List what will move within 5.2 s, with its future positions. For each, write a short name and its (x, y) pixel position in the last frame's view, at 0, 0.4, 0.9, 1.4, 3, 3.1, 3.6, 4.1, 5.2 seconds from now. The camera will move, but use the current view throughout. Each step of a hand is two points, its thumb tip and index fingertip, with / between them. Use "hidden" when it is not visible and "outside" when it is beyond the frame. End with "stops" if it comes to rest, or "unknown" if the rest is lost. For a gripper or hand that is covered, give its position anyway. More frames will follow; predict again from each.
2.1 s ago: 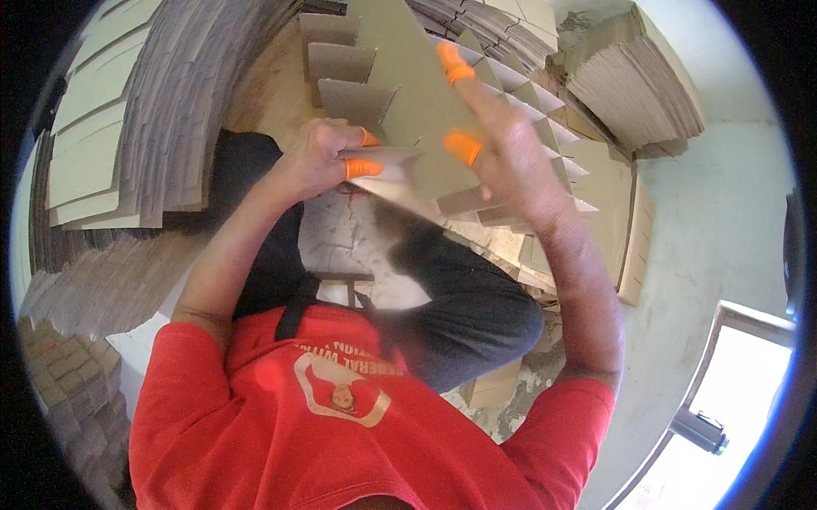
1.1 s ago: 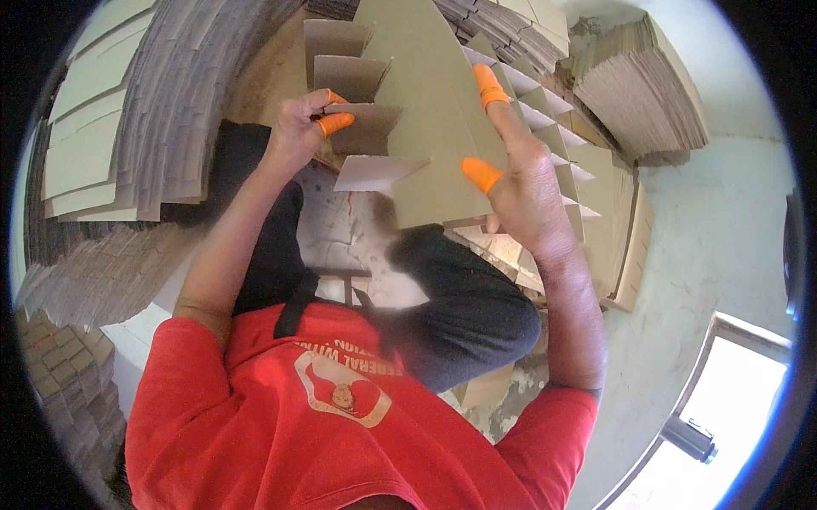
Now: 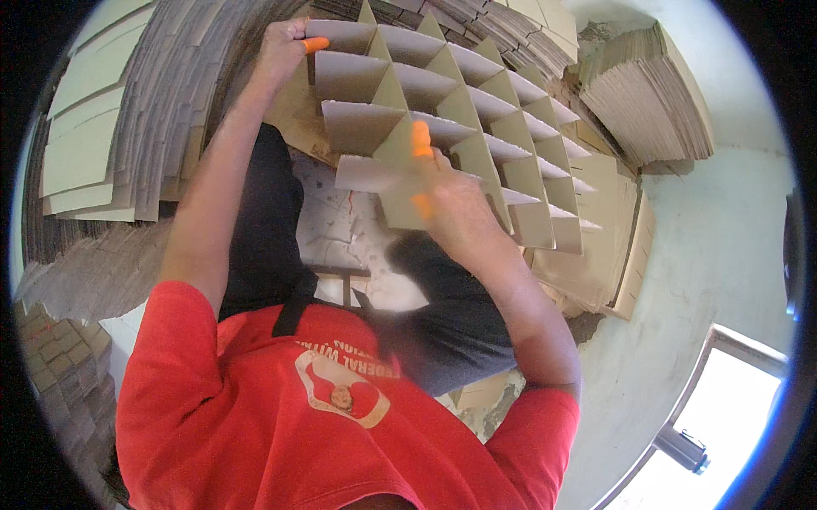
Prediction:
cardboard divider grid: (449, 127) (442, 127) (461, 136) (574, 151) hidden hidden hidden hidden hidden
short slotted cardboard sheet: hidden hidden hidden hidden (587, 89) (603, 105) (630, 154) (633, 145) (606, 129)
long slotted cardboard sheet: hidden hidden hidden hidden outside outside outside (442, 29) (442, 128)
left hand: (324, 40)/(329, 25) (366, 201)/(393, 108) (392, 101)/(420, 77) (541, 104)/(568, 86) (486, 5)/outside (481, 9)/outside (489, 31)/(503, 27) (467, 84)/(475, 76) (481, 9)/(495, 3)
right hand: (432, 191)/(421, 150) (559, 106)/(581, 100) (472, 174)/(485, 156) (597, 220)/(672, 199) (584, 119)/(589, 116) (592, 129)/(594, 129) (615, 216)/(612, 222) (577, 193)/(580, 208) (544, 190)/(551, 185)

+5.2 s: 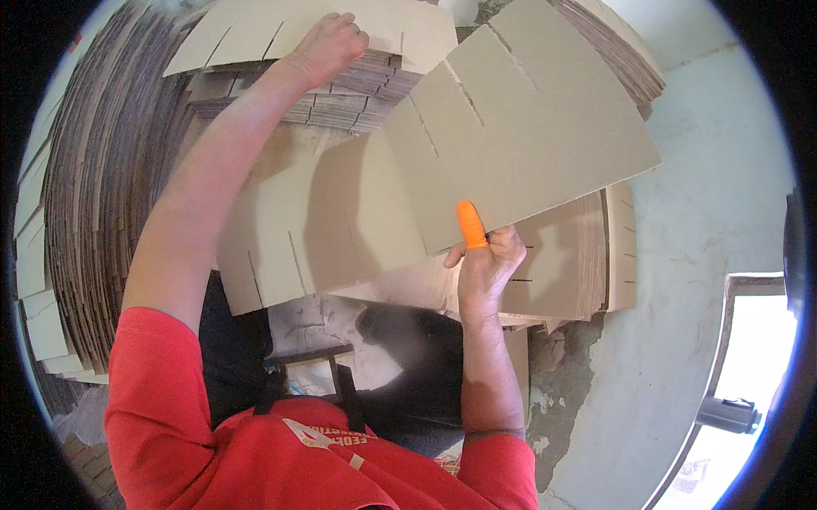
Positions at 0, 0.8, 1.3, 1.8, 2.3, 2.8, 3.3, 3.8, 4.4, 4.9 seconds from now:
short slotted cardboard sheet: (517, 127) (538, 121) (513, 136) (495, 132) (508, 136) (511, 136) (487, 153) (488, 148) (499, 146) (489, 126)
long slotted cardboard sheet: (325, 217) (350, 277) hidden hidden hidden hidden hidden hidden hidden (353, 319)
long slotted cardboard sheet: (313, 28) (335, 163) (330, 211) (334, 208) (344, 214) (355, 253) hidden hidden hidden (343, 329)
long slotted cardboard sheet: hidden (330, 26) (330, 26) (310, 32) (307, 80) (336, 137) (352, 227) (349, 217) (363, 233) (342, 303)
long slotted cardboard sheet: hidden hidden hidden hidden hidden (325, 30) (325, 30) (299, 40) (334, 101) (340, 204)
left hand: (339, 54)/(352, 37) (401, 201)/(408, 178) (423, 212)/(418, 160) (344, 50)/(350, 36) (364, 86)/(376, 63) (395, 177)/(407, 153) (427, 199)/(424, 147) (346, 48)/(354, 35) (399, 111)/(417, 86) (420, 229)/(442, 164)
right hand: (465, 234)/(470, 228) (472, 219)/(479, 227) (488, 210)/(486, 215) (482, 214)/(473, 218) (485, 221)/(479, 234) (478, 212)/(475, 220) (484, 215)/(492, 217) (488, 214)/(492, 225) (490, 217)/(514, 197) (504, 205)/(525, 130)

